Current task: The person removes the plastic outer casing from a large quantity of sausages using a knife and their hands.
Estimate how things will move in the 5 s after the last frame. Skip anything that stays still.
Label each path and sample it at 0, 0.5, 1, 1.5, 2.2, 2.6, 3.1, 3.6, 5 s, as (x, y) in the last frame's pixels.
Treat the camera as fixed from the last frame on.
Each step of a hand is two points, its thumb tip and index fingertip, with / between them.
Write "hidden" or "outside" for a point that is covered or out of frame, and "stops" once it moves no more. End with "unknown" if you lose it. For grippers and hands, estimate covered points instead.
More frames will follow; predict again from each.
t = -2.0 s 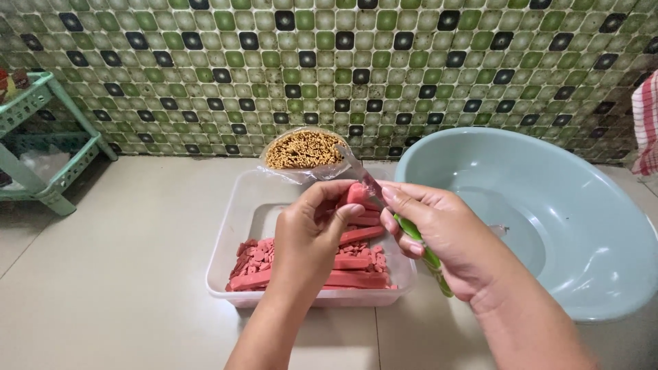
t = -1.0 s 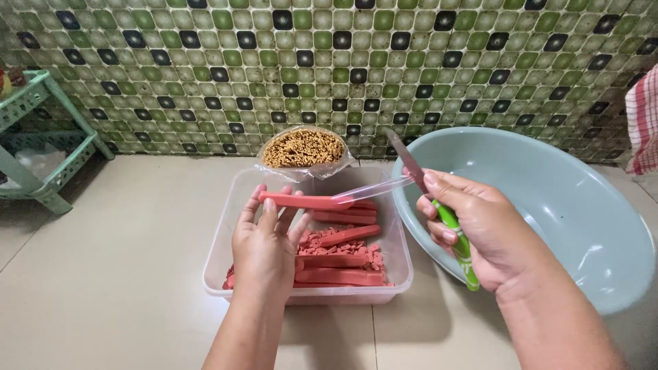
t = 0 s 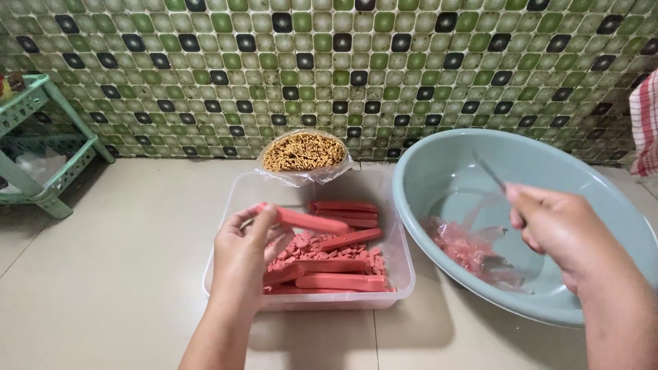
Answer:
green-handled knife: (504, 187) (494, 221) (495, 217) (498, 214) (498, 217) (497, 220) (491, 217) (405, 201) (386, 215)
pink sausage: (302, 220) (299, 256) (328, 264) stops
pink sausage: (350, 238) (350, 238) (350, 238) (350, 238) (350, 238) (350, 238) (364, 238) (350, 222) (329, 219)
clear plastic sausage casing: (479, 209) (486, 235) (486, 233) (488, 233) (486, 233) (487, 235) (484, 234) hidden hidden
left hand: (271, 207)/(264, 207) (265, 241)/(271, 240) (316, 249)/(308, 276) (302, 236)/(308, 253) (332, 229)/(316, 236) (348, 241)/(336, 246) (331, 241)/(333, 251) (330, 193)/(329, 187) (292, 192)/(287, 182)
right hand: (511, 190)/(511, 224) (508, 225)/(505, 240) (507, 222)/(501, 236) (508, 219)/(503, 232) (510, 223)/(505, 239) (509, 225)/(503, 242) (504, 223)/(496, 233) (419, 212)/(401, 196) (366, 211)/(379, 203)

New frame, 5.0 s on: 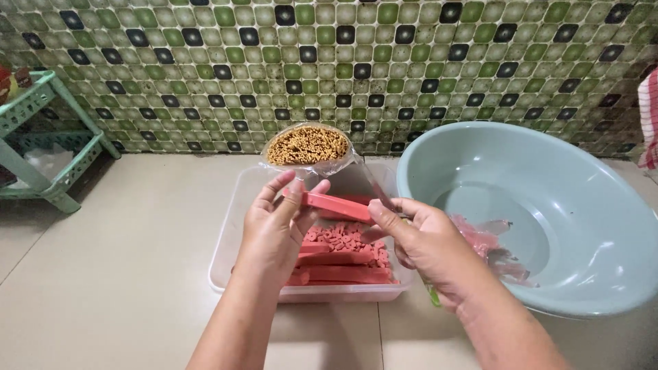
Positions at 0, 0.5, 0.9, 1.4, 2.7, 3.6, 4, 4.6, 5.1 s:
green-handled knife: (391, 208) (394, 207) (358, 190) (357, 208) (367, 201) (363, 207) (369, 193) (373, 213) (381, 230)
pink sausage: (335, 206) (350, 213) (328, 196) (316, 191) (331, 191) (320, 194) (348, 224) (345, 211) (341, 204)
left hand: (297, 186)/(292, 176) (370, 227)/(377, 211) (330, 187)/(341, 171) (327, 194)/(329, 179) (336, 191)/(340, 177) (329, 195)/(333, 186) (367, 228)/(370, 217) (348, 218)/(355, 208) (337, 206)/(351, 198)
right hand: (371, 204)/(384, 196) (368, 203)/(369, 206) (373, 212)/(354, 184) (373, 227)/(350, 200) (377, 216)/(359, 193) (376, 222)/(355, 200) (375, 208)/(358, 183) (370, 206)/(355, 200) (369, 209)/(350, 194)

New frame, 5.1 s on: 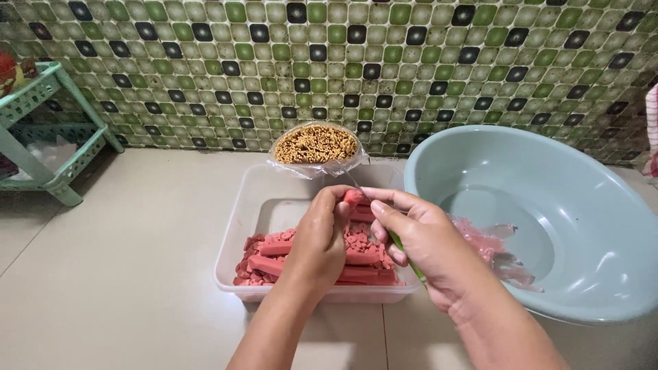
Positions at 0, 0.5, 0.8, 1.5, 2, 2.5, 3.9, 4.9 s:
green-handled knife: (387, 228) (390, 229) (385, 225) (365, 222) (365, 227) (370, 220) (366, 189) (371, 211)
pink sausage: (353, 199) (351, 200) (348, 200) (340, 201) (339, 206) (345, 201) (345, 197) (322, 193)
left hand: (343, 204)/(356, 196) (353, 207)/(354, 197) (351, 205)/(352, 198) (341, 201)/(345, 198) (328, 197)/(331, 190) (345, 198)/(347, 184) (353, 204)/(352, 188) (332, 197)/(332, 183)
right hand: (374, 207)/(356, 192) (376, 210)/(364, 192) (374, 208)/(360, 192) (360, 206)/(346, 189) (360, 209)/(348, 193) (364, 198)/(346, 191) (368, 195)/(352, 176) (378, 213)/(393, 245)

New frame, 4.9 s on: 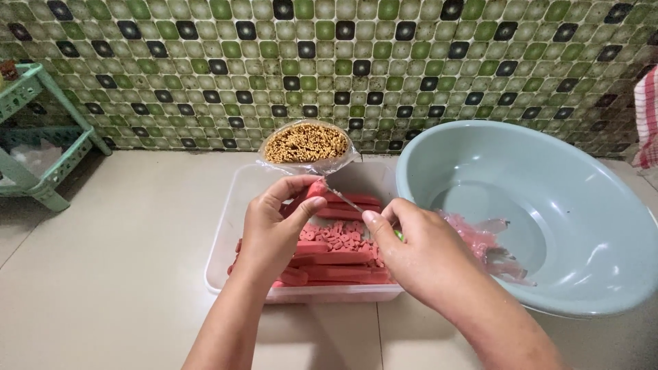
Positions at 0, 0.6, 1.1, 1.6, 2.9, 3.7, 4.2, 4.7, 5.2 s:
green-handled knife: (362, 211) (362, 209) (371, 205) (380, 230) (388, 228) (447, 227) (467, 214) (510, 204) (520, 197)
pink sausage: (313, 193) (306, 195) (342, 222) (343, 216) (322, 208) (304, 213) (301, 216) stops
clear plastic sausage casing: hidden hidden hidden (356, 210) (345, 201) (376, 201) (392, 197) (446, 189) (464, 215)
left hand: (323, 198)/(322, 183) (326, 201)/(329, 177) (363, 234)/(357, 197) (343, 222)/(348, 215) (331, 207)/(320, 188) (254, 210)/(265, 205) (260, 209)/(270, 206) (263, 208)/(272, 205) (263, 207)/(274, 203)
right hand: (369, 213)/(385, 245) (366, 211)/(384, 239) (369, 204)/(373, 230) (365, 206)/(348, 213) (378, 204)/(368, 199) (437, 200)/(426, 196) (458, 186)/(440, 182) (503, 178)/(498, 180) (525, 199)/(514, 194)

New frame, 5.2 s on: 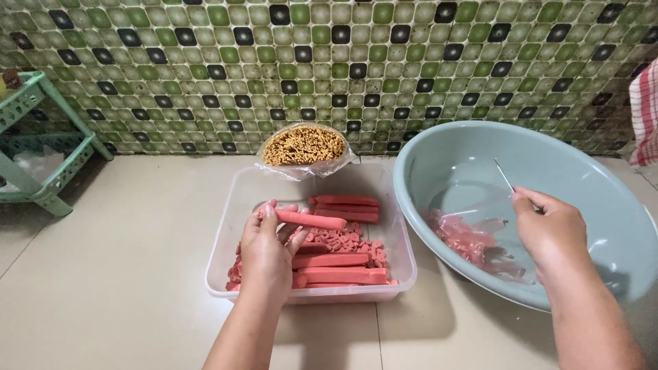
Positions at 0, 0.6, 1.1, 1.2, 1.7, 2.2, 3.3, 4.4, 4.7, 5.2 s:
green-handled knife: (517, 194) (507, 198) (473, 186) (437, 205) (361, 209) (356, 204) (343, 218) (372, 239) (374, 232) (383, 228)
pink sausage: (304, 219) (306, 221) (319, 222) (323, 219) (345, 208) (347, 212) (338, 236) (343, 223) (336, 226) (335, 204)
clear plastic sausage casing: hidden hidden hidden hidden hidden hidden hidden (340, 208) (337, 195) (341, 189)
left hand: (264, 208)/(275, 203) (266, 208)/(277, 202) (301, 201)/(302, 191) (316, 200)/(317, 187) (348, 213)/(352, 200) (350, 215)/(350, 196) (328, 223)/(326, 238) (333, 211)/(341, 208) (352, 227)/(348, 204) (342, 213)/(344, 195)
right hand: (522, 197)/(512, 192) (516, 201)/(513, 234) (472, 176)/(453, 183) (427, 185)/(406, 191) (368, 210)/(349, 201) (370, 213)/(349, 200) (353, 229)/(332, 217) (359, 219)/(364, 225) (360, 209)/(344, 205) (372, 208)/(360, 188)

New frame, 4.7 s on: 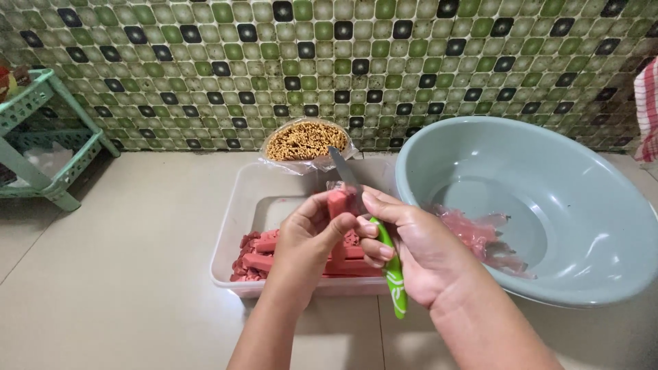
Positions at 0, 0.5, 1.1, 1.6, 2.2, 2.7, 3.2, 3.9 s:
green-handled knife: (374, 222) (383, 218) (365, 212) (365, 210) (363, 209) (404, 209) (405, 201) (395, 204)
pink sausage: (337, 216) (336, 195) (309, 193) (305, 195) (319, 191) (351, 203) (355, 204) (349, 232)
clear plastic sausage casing: (337, 186) (342, 180) (321, 180) (323, 184) (331, 186) (364, 191) (360, 192) (359, 206)
left hand: (352, 216)/(348, 195) (343, 203)/(345, 187) (314, 200)/(319, 181) (317, 202)/(324, 188) (315, 197)/(336, 178) (352, 211)/(333, 141) (358, 216)/(349, 160) (362, 222)/(362, 203)
right hand: (360, 199)/(344, 196) (372, 198)/(361, 180) (376, 215)/(372, 237) (374, 213)/(369, 235) (372, 215)/(364, 229) (399, 176)/(378, 193) (371, 194)/(375, 194) (364, 198)/(366, 200)

